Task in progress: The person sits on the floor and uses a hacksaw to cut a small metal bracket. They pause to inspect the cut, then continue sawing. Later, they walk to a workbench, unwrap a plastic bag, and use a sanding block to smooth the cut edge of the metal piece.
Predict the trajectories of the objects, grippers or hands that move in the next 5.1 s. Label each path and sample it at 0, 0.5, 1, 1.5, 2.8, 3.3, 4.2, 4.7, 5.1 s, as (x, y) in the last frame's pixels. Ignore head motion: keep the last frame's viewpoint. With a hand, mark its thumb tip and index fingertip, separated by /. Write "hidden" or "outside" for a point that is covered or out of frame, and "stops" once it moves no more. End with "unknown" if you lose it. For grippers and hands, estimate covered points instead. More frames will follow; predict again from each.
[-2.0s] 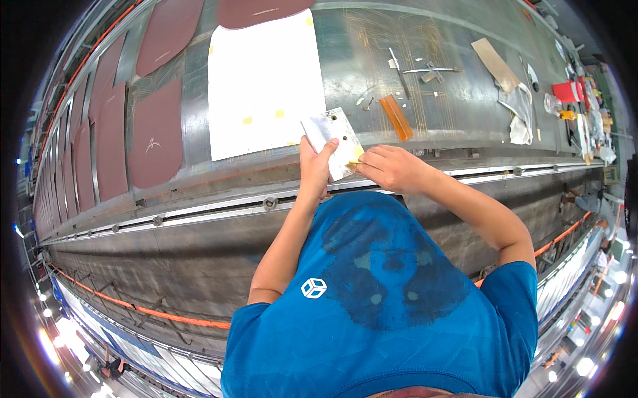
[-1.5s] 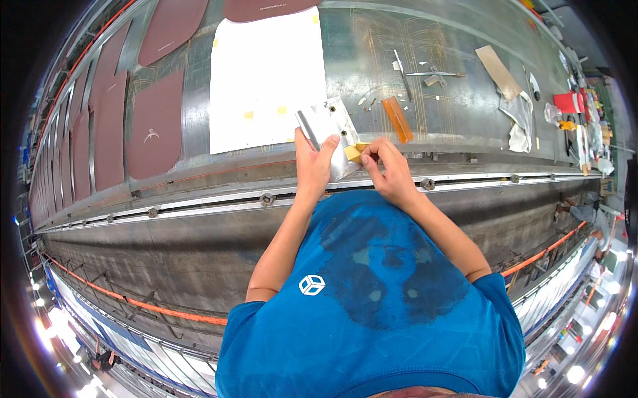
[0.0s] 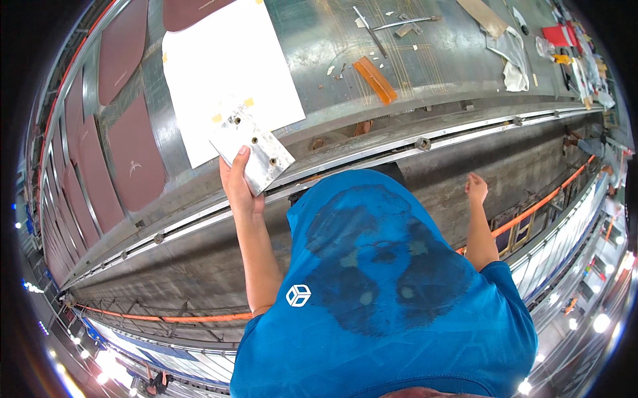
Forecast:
aluminum squeegee holder with holes: (252, 153) (254, 147) (254, 166) (270, 165) (286, 152) (286, 152) (284, 148) (285, 149) (292, 150)
orange rubber squeegee blade: (375, 81) (375, 81) (375, 81) (374, 80) (343, 140) (334, 158) (342, 147) (353, 162) (351, 167)
left hand: (243, 148)/(236, 133) (234, 148)/(235, 137) (260, 142)/(270, 153) (257, 149)/(279, 134) (285, 161)/(279, 128) (286, 158)/(276, 126) (276, 152)/(272, 127) (280, 153)/(267, 125) (294, 155)/(271, 122)
right hand: (469, 174)/(470, 172) (491, 164)/(497, 162) (364, 87)/(370, 94) (388, 87)/(392, 80) (341, 136)/(334, 113) (336, 147)/(325, 111) (342, 127)/(327, 102) (354, 121)/(325, 118) (352, 122)/(330, 116)

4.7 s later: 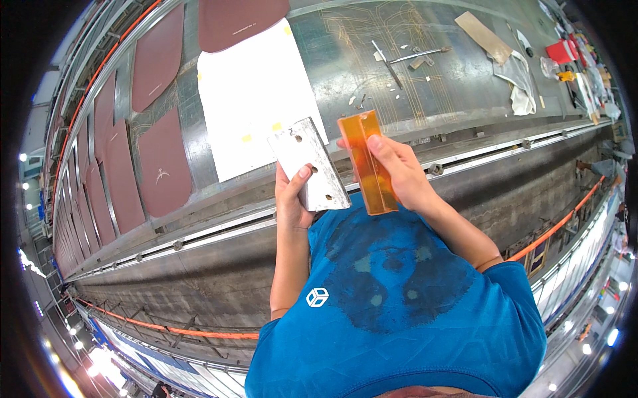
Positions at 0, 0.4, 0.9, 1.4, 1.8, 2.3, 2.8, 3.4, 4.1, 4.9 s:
aluminum squeegee holder with holes: (310, 165) (316, 166) (324, 168) (325, 169) (323, 181) (334, 175) (334, 181) (354, 179) (311, 168) (314, 159)
orange rubber squeegee blade: (369, 162) (367, 161) (372, 157) (371, 158) (383, 174) (379, 169) (387, 161) (374, 201) (345, 156) (356, 163)
left hand: (306, 168)/(295, 144) (318, 169)/(299, 141) (331, 170)/(305, 142) (336, 174)/(308, 145) (341, 199)/(325, 168) (340, 170)/(304, 137) (343, 183)/(313, 133) (355, 177)/(342, 143) (332, 175)/(269, 133) (343, 172)/(265, 136)
right hand: (371, 139)/(347, 137) (369, 138)/(351, 135) (370, 131)/(355, 138) (365, 131)/(351, 132) (383, 165)/(367, 155) (374, 145)/(360, 135) (384, 153)/(369, 144) (378, 198)/(368, 188) (337, 132)/(337, 130) (342, 141)/(355, 141)

